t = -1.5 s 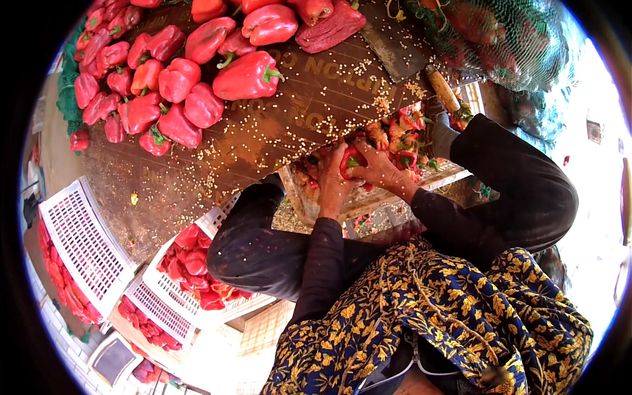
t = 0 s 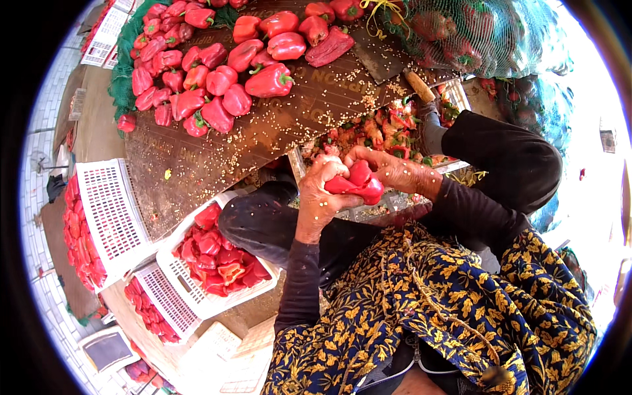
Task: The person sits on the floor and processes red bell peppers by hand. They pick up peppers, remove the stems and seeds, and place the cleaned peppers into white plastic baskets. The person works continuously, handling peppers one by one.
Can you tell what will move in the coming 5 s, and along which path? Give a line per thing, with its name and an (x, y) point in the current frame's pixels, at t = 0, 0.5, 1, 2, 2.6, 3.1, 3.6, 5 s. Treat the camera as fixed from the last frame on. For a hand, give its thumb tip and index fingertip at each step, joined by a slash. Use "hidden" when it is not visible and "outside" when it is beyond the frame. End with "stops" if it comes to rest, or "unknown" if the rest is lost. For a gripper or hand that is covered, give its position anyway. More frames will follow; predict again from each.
red bell pepper: (357, 183) (350, 190) (337, 191) (320, 183) (321, 191) (318, 190) (312, 174) (193, 270)
left hand: (362, 199)/(349, 175) (343, 204)/(339, 186) (330, 201)/(324, 187) (322, 202)/(307, 190) (313, 198)/(308, 175) (311, 199)/(305, 175) (301, 193)/(281, 176) (216, 277)/(209, 270)
right hand: (361, 181)/(348, 165) (347, 189)/(340, 168) (333, 186)/(330, 188) (345, 177)/(338, 176) (347, 203)/(340, 193) (352, 205)/(340, 189) (358, 139)/(365, 133) (213, 280)/(193, 275)

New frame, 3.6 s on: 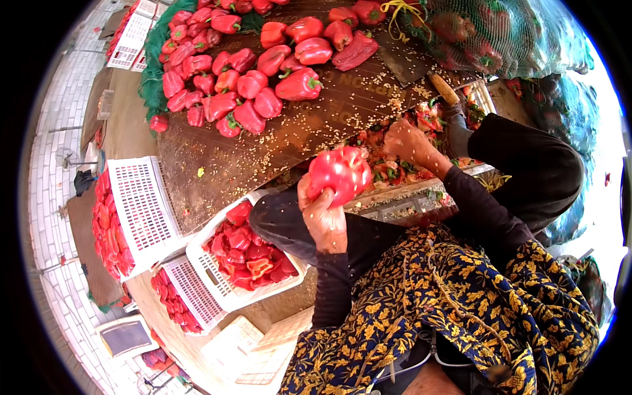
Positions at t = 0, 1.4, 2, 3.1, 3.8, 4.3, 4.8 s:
red bell pepper: (339, 175) (224, 263) hidden hidden hidden hidden hidden
large tapered red bell pepper: (298, 85) (298, 85) (298, 91) (383, 163) (378, 169) (352, 179) (476, 133)
left hand: (328, 192)/(310, 176) (245, 270)/(239, 264) (297, 120)/(273, 88) (397, 172)/(379, 147) (377, 174)/(374, 155) (315, 167)/(312, 158) (232, 218)/(229, 211)
right hand: (385, 142)/(392, 135) (243, 272)/(224, 267) (314, 79)/(320, 80) (390, 172)/(381, 149) (385, 163)/(383, 153) (406, 151)/(413, 147) (484, 116)/(482, 108)

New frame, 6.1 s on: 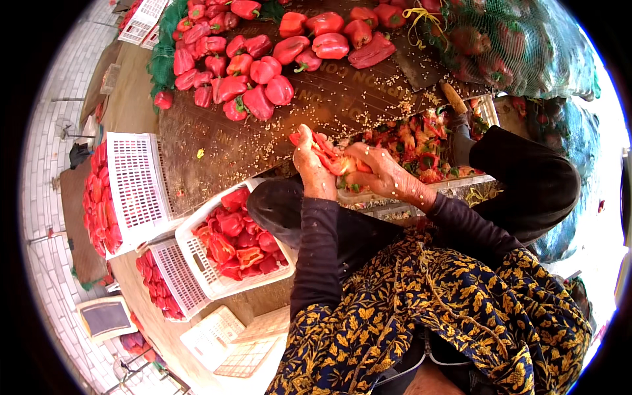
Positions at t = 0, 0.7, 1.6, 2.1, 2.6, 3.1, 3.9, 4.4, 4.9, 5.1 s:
large tapered red bell pepper: (331, 158) (210, 222) hidden hidden hidden hidden hidden hidden hidden hidden
long wrinkled red pepper: (371, 51) (370, 52) (388, 166) (393, 162) (380, 167) (389, 165) (373, 149) (359, 148) (351, 163) (351, 162)
left hand: (299, 122)/(315, 131) (218, 204)/(210, 205) (395, 174)/(378, 154) (398, 182)/(390, 151) (396, 175)/(375, 157) (393, 179)/(389, 167) (254, 199)/(236, 192) (366, 148)/(357, 122) (348, 149)/(344, 140) (357, 152)/(348, 140)
right hand: (349, 187)/(343, 164) (381, 52)/(382, 30) (389, 167)/(387, 151) (395, 169)/(389, 148) (377, 163)/(377, 156) (391, 163)/(388, 156) (386, 134)/(381, 124) (360, 148)/(361, 141) (364, 163)/(361, 142) (370, 164)/(362, 152)

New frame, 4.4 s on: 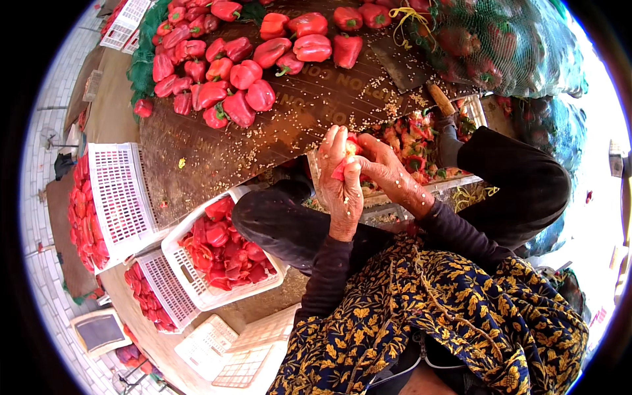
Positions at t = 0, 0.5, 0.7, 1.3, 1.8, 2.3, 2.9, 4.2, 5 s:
long wrinkled red pepper: (347, 158) (337, 172) (337, 171) (315, 158) hidden hidden hidden hidden hidden
blocky red bell pepper: (347, 50) (347, 50) (347, 50) (347, 50) (351, 47) (368, 117) (377, 165) (381, 168) (334, 172)
left hand: (354, 158)/(344, 131) (334, 157)/(329, 147) (343, 159)/(333, 147) (307, 144)/(301, 139) (193, 233)/(176, 235) (376, 144)/(353, 116) (386, 182)/(375, 151) (394, 186)/(385, 186) (331, 183)/(309, 154)
right hand: (348, 158)/(347, 148) (351, 170)/(347, 149) (357, 172)/(348, 159) (368, 184)/(371, 180) (354, 61)/(349, 34) (359, 134)/(369, 105) (379, 175)/(377, 153) (381, 166)/(375, 153) (350, 157)/(336, 166)

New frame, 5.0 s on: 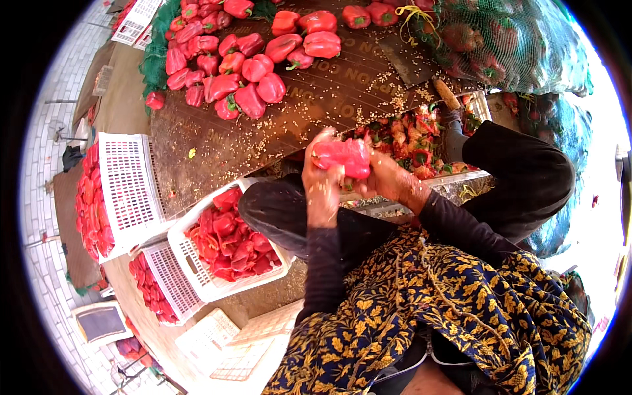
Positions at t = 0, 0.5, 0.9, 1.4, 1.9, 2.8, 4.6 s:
blocky red bell pepper: (342, 157) (348, 152) (376, 137) (197, 233) hidden hidden hidden
plump glossy red bell pepper: (322, 44) (322, 44) (322, 44) (320, 43) (377, 131) (389, 150) (351, 148)
left hand: (338, 168)/(318, 140) (321, 133)/(332, 134) (348, 141)/(339, 142) (202, 236)/(187, 241) (391, 165)/(381, 128) (399, 161)/(388, 136) (229, 223)/(210, 214)
right hand: (358, 145)/(344, 154) (365, 171)/(353, 150) (366, 160)/(369, 153) (331, 55)/(323, 31) (379, 131)/(382, 122) (392, 159)/(393, 141) (355, 132)/(345, 135)

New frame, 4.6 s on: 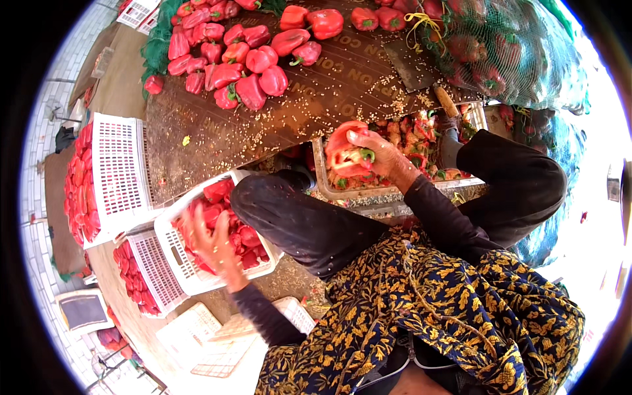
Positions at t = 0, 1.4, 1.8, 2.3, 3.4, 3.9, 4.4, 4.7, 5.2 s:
plump glossy red bell pepper: (349, 149) (252, 196) (180, 218) hidden hidden hidden hidden hidden hidden
small rounded red bell pepper: (274, 81) (274, 81) (274, 81) (273, 87) (379, 165) (367, 153) (370, 164) (388, 152) (344, 161)
left hand: (220, 217)/(201, 206) (289, 164)/(300, 154) (184, 226)/(177, 220) (252, 118)/(255, 114) (386, 172)/(376, 153) (375, 163)/(365, 143) (339, 163)/(337, 150) (201, 216)/(179, 213) (316, 147)/(329, 142)
right hand: (353, 134)/(342, 135) (353, 164)/(352, 180) (403, 147)/(404, 134) (269, 97)/(276, 80) (380, 169)/(380, 155) (375, 154)/(373, 143) (383, 158)/(379, 154) (389, 136)/(379, 142) (360, 147)/(361, 128)

